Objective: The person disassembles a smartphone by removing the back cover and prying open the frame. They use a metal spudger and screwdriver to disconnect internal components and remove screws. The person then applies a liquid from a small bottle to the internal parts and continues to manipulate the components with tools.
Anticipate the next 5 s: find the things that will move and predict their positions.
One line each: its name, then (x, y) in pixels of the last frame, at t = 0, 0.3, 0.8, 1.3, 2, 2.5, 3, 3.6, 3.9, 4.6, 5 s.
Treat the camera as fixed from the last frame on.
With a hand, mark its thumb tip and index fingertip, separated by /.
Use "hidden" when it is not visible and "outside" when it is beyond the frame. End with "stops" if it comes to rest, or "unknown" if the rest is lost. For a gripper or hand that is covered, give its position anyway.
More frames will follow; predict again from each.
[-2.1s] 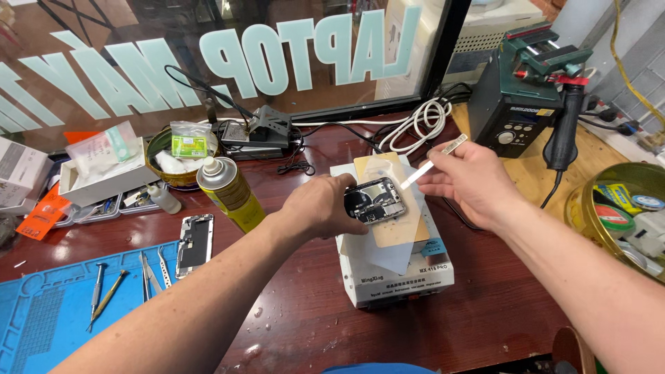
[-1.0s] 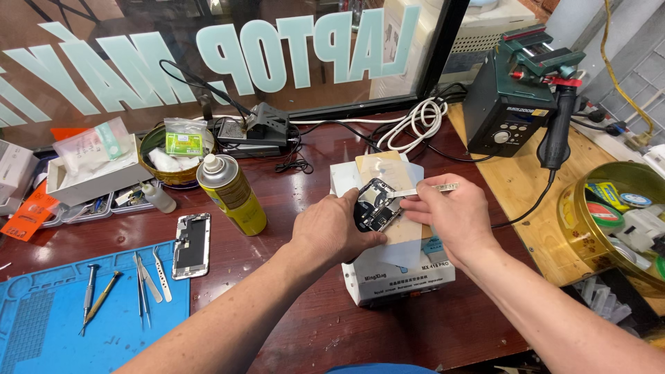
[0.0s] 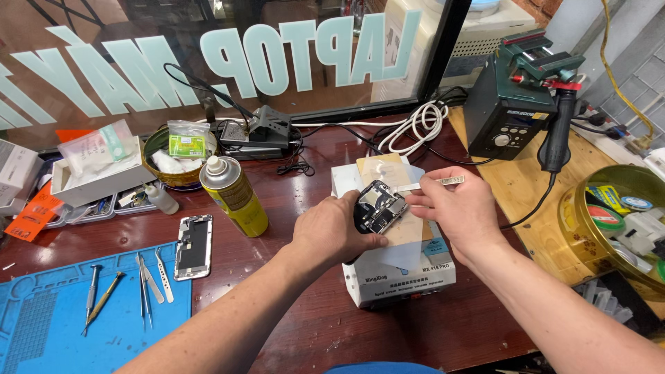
opened smartphone body: (371, 214) (367, 220) (375, 226) (375, 225) (377, 225) (377, 225) (375, 226) (386, 199) (381, 185) (380, 175) (385, 177)
flat metal pry tool: (427, 185) (431, 182) (421, 191) (422, 192) (419, 187) (421, 190) (462, 200) (428, 181) (410, 165) hidden hidden
left hand: (385, 250)/(354, 209) (351, 204)/(351, 204) (375, 231)/(349, 202) (393, 256)/(353, 201) (393, 258)/(353, 202) (395, 258)/(353, 204) (362, 212)/(361, 219) (372, 192)/(387, 179) (381, 185)/(395, 174) (388, 186)/(407, 176) (388, 186)/(409, 185)
right hand: (424, 179)/(422, 179) (432, 178)/(427, 178) (422, 182)/(420, 183) (423, 182)/(418, 184) (417, 179)/(412, 182) (420, 179)/(416, 186) (453, 182)/(447, 173) (405, 183)/(404, 155) (392, 178)/(395, 146) (397, 182)/(394, 139) (395, 181)/(384, 142)

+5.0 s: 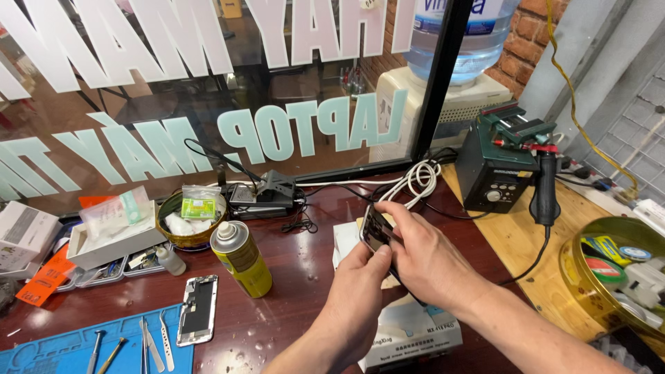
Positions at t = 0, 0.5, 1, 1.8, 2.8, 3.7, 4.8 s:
opened smartphone body: (382, 238) (395, 255) (384, 249) (383, 252) (392, 263) (406, 276) (403, 287)
flat metal pry tool: hidden hidden (411, 239) (397, 235) (405, 230) hidden (406, 236)
left hand: (385, 247)/(404, 245) (376, 246)/(395, 235) (383, 255)/(396, 243) (384, 254)/(404, 253) (385, 257)/(407, 247) (382, 259)/(407, 258) (373, 257)/(399, 264)
right hand: (392, 241)/(380, 205) (405, 247)/(400, 205) (396, 243)/(393, 210) (387, 241)/(385, 210) (388, 241)/(392, 204) (390, 240)/(397, 236) (399, 243)/(401, 240)

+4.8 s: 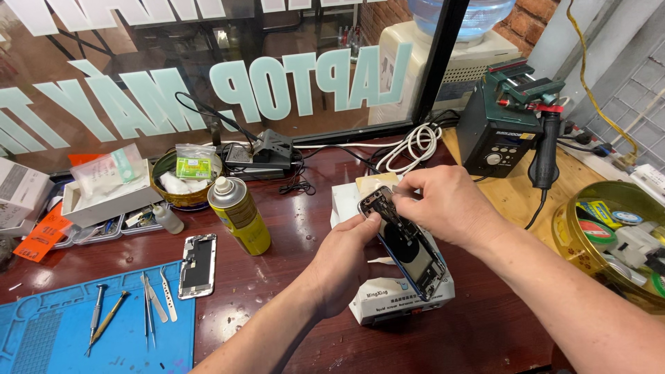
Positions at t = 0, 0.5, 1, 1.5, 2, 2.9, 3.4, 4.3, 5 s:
opened smartphone body: (402, 242) (404, 243) (400, 245) (403, 238) (388, 228) (382, 216) (387, 214) stops
flat metal pry tool: (407, 193) (411, 193) (408, 193) (425, 203) (443, 214) (431, 188) (426, 178) (284, 273) (239, 294)
silver-gray precision screwdriver: (98, 311) (98, 311) (98, 311) (98, 311) (98, 311) (98, 311) (98, 311) (98, 311) (86, 280)
translucent plastic sheet: hidden hidden hidden hidden (392, 226) (388, 231) (393, 217) (396, 212) (396, 212)
left hand: (374, 213)/(399, 220) (376, 211)/(401, 220) (382, 215)/(403, 226) (376, 208)/(400, 218) (360, 200)/(386, 207) (363, 212)/(366, 202) (370, 210)/(366, 202) (281, 259)/(283, 268) (106, 292)/(95, 294)
right hand: (400, 200)/(402, 197) (397, 206)/(399, 202) (396, 208)/(401, 204) (400, 198)/(405, 198) (408, 199)/(401, 203) (416, 193)/(417, 202) (408, 185)/(410, 185) (279, 243)/(279, 249) (263, 260)/(274, 251)

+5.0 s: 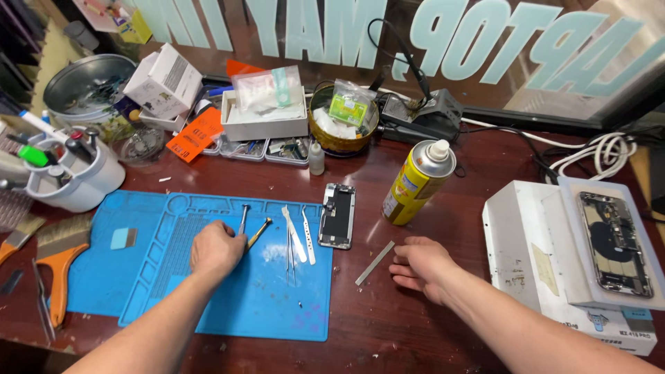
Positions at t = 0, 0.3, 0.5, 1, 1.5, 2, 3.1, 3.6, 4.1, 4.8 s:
silver-gray precision screwdriver: (242, 226) (219, 214) (280, 220) outside outside outside outside (451, 253) (358, 264) (352, 272)
gold precision screwdriver: (255, 238) (255, 238) (255, 238) (255, 238) (255, 238) (255, 238) (255, 238) (255, 238) (255, 238) (268, 245)
left hand: (242, 239)/(230, 238) (219, 226)/(210, 225) (280, 197)/(277, 187) (521, 258)/(524, 259) (600, 302)/(541, 224) (589, 298)/(533, 222) (595, 302)/(539, 222) (437, 273)/(426, 271) (350, 280)/(330, 284) (274, 255)/(263, 255)
right hand: (400, 250)/(405, 242) (390, 267)/(384, 263) (377, 238)/(371, 218) (572, 230)/(562, 226) (664, 219)/outside (642, 213)/outside (628, 214)/(621, 177) (484, 243)/(492, 186) (456, 275)/(438, 261) (477, 259)/(456, 248)

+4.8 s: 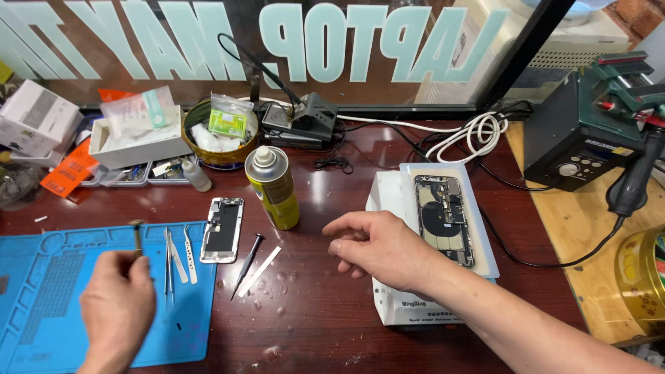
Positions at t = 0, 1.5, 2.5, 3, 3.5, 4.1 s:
gold precision screwdriver: (138, 247) (518, 196) (506, 197) (508, 196) (479, 179) (482, 182)
left hand: (144, 258)/(136, 258) (451, 282)/(408, 205) (459, 279)/(413, 205) stops
right hand: (333, 245)/(323, 235) (517, 190)/(521, 190) (505, 195)/(512, 172) (502, 193)/(514, 174) (473, 183)/(471, 173) (476, 200)/(474, 174)

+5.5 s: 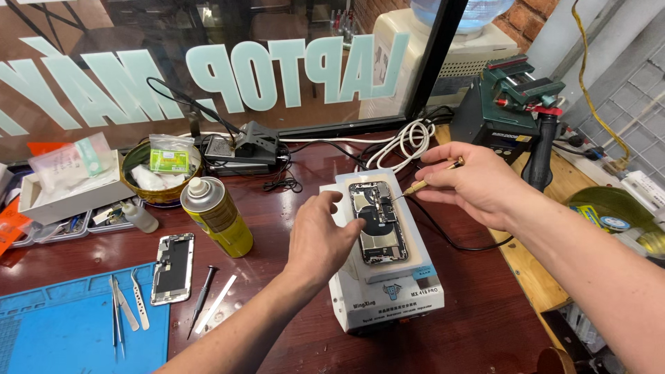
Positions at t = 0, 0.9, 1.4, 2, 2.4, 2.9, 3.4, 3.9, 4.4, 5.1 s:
gold precision screwdriver: (428, 181) (425, 191) (427, 190) (427, 191) (412, 190) (417, 192) (439, 193) (428, 189) (408, 191) (415, 183)
left hand: (361, 224)/(336, 198) (361, 220)/(361, 211) (364, 218)/(365, 210) (366, 218)/(367, 210) (373, 208)/(369, 206) (330, 196)/(332, 191) (333, 205)/(334, 194) (342, 224)/(337, 211) (361, 233)/(338, 203) (360, 236)/(341, 207)
right hand: (427, 176)/(423, 161) (422, 185)/(424, 173) (425, 183)/(426, 172) (423, 183)/(425, 173) (412, 181)/(409, 171) (413, 185)/(415, 175) (439, 185)/(441, 173) (426, 180)/(431, 166) (406, 185)/(405, 173) (412, 177)/(413, 164)

